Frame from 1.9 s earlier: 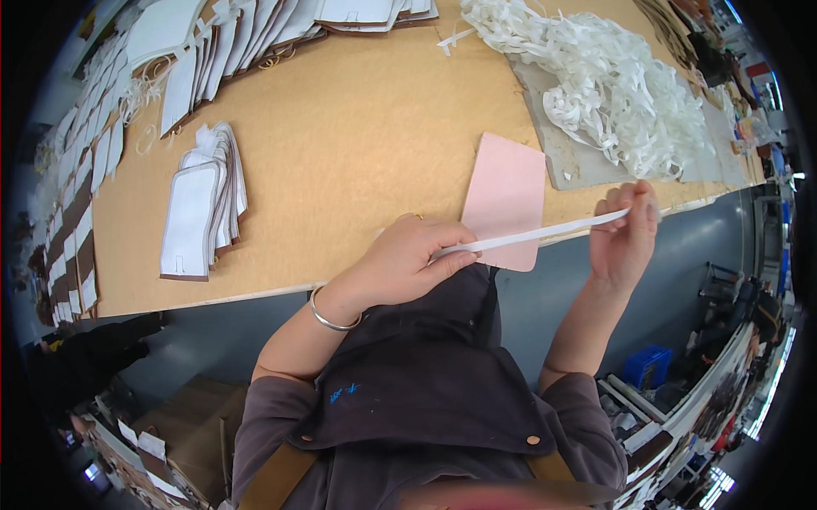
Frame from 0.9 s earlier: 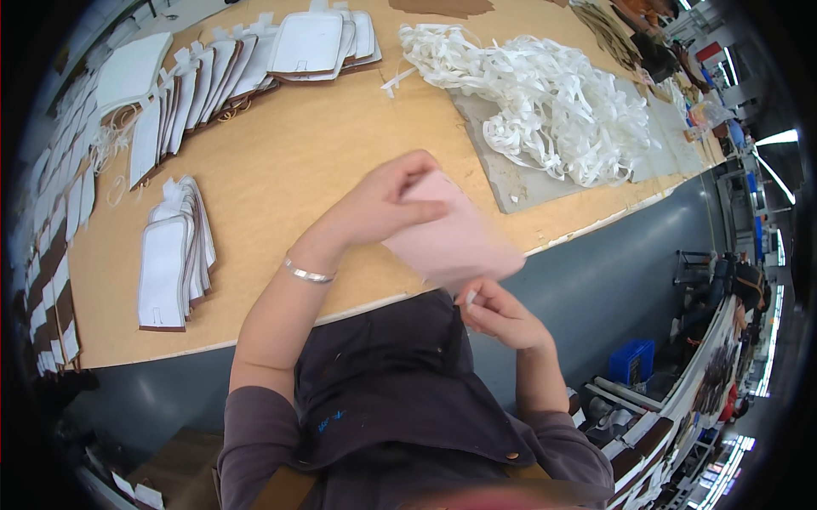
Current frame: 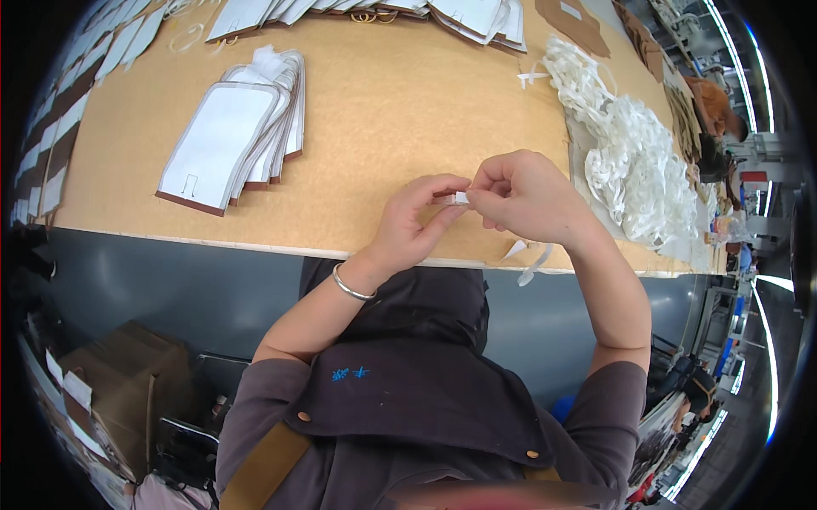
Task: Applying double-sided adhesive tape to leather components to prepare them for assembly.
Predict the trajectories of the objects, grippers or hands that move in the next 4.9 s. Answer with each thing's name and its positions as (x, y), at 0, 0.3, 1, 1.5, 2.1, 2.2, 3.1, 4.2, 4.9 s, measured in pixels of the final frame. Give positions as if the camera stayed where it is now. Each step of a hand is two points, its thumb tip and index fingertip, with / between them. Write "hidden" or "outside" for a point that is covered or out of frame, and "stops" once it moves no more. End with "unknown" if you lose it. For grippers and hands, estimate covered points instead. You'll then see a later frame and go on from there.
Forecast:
pink rounded rectangular sheet: (447, 200) (445, 203) (444, 201) (444, 201) hidden hidden (522, 204) (575, 206) (497, 204)
white double-sided tape strip: (465, 198) (465, 200) (468, 200) (474, 199) (478, 200) (495, 199) (522, 196) (564, 181) (498, 183)
left hand: (460, 210)/(466, 186) (460, 209)/(460, 191) (461, 208)/(455, 185) (461, 209)/(455, 187) (450, 208)/(464, 202) (452, 207)/(462, 201) (427, 200)/(438, 190) (530, 182)/(548, 167) (428, 179)/(412, 149)
right hand: (477, 199)/(483, 208) (479, 201)/(489, 209) (481, 200)/(490, 207) (491, 195)/(502, 204) (496, 197)/(505, 203) (524, 191)/(531, 204) (583, 203)/(588, 212) (598, 211)/(590, 225) (560, 208)/(559, 224)

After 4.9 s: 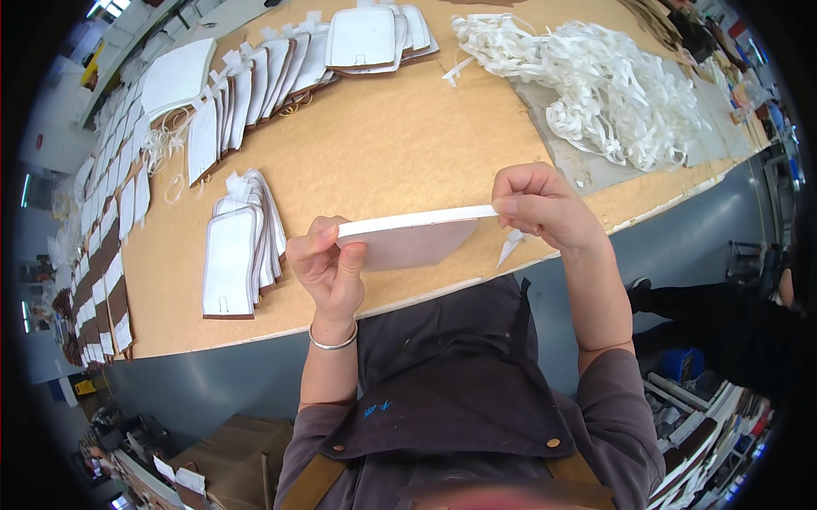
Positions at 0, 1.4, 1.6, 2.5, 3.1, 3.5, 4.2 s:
pink rounded rectangular sheet: (411, 245) (326, 268) (327, 271) (319, 270) (463, 169) (493, 170) (424, 243)
white double-sided tape strip: (419, 218) (326, 256) (326, 258) (321, 257) (435, 178) (473, 170) hidden
white-backed brown leather panel with tab: (230, 263) (230, 263) (230, 263) (230, 263) (235, 262) (259, 202) (365, 244)
left hand: (362, 244)/(329, 233) (261, 276)/(248, 266) (261, 277)/(247, 269) (273, 273)/(266, 267) (245, 322)/(238, 298) (275, 271)/(270, 255) (400, 281)/(372, 245)
right hand: (500, 205)/(510, 220) (408, 239)/(419, 247) (410, 244)/(421, 250) (376, 242)/(377, 207) (470, 210)/(467, 178) (500, 209)/(487, 179) (437, 281)/(431, 253)

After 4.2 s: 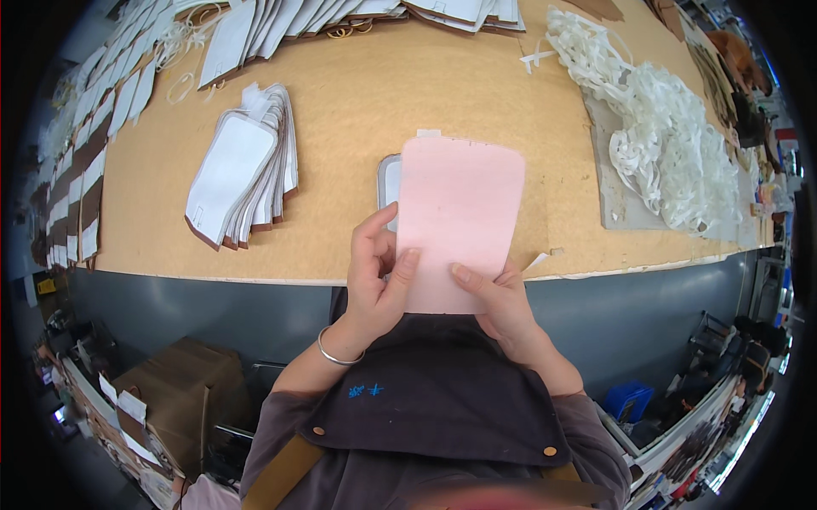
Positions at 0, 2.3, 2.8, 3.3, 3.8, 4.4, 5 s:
pink rounded rectangular sheet: (457, 223) (438, 224) (438, 224) (440, 222) (435, 219) (432, 254) (432, 271)
white-backed brown leather panel with tab: (389, 191) (389, 191) (389, 191) (389, 191) (383, 197) (431, 199) (436, 220)
left hand: (421, 258)/(399, 209) (408, 245)/(389, 211) (412, 246)/(388, 213) (444, 262)/(444, 223) (456, 271)/(452, 227) (416, 219)/(416, 187) (412, 240)/(417, 211)
right hand: (459, 269)/(457, 235) (477, 227)/(486, 212) (476, 224)/(487, 209) (478, 194)/(493, 174) (432, 143)/(443, 138) (453, 226)/(450, 176) (468, 237)/(473, 209)

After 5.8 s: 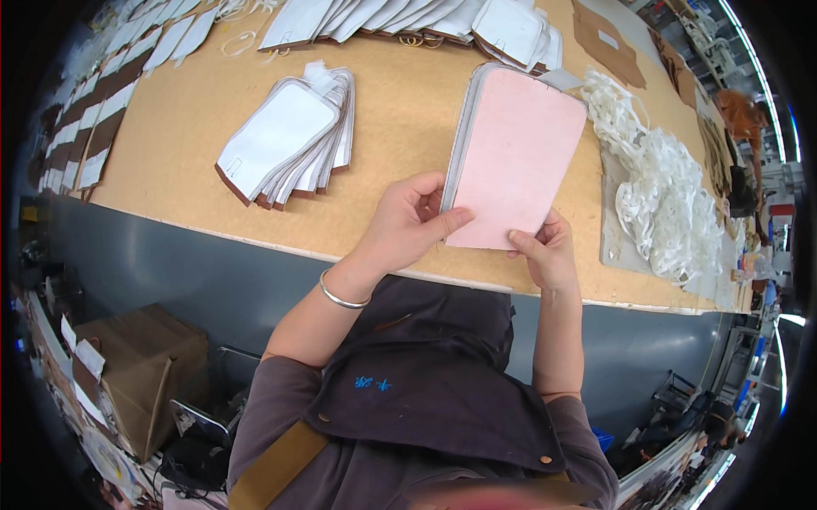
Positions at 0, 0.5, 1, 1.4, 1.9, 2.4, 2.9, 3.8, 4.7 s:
pink rounded rectangular sheet: (513, 161) (501, 155) (507, 155) (473, 137) (501, 151) (539, 155) (504, 168) (492, 233) (498, 243)
white-backed brown leather panel with tab: (458, 147) (446, 142) (456, 144) (422, 126) (453, 124) (491, 127) (452, 149) (457, 194) (540, 197)
left hand: (469, 217)/(468, 194) (448, 198)/(454, 192) (451, 215)/(460, 197) (450, 205)/(441, 189) (457, 205)/(453, 187) (478, 200)/(468, 181) (466, 181)/(465, 145) (500, 209)/(507, 164) (486, 210)/(485, 176)
right hand: (511, 233)/(515, 207) (502, 228)/(507, 206) (514, 222)/(520, 202) (487, 207)/(501, 184) (553, 214)/(557, 170) (523, 194)/(543, 173) (504, 206)/(511, 177) (510, 215)/(522, 181) (533, 226)/(541, 212)

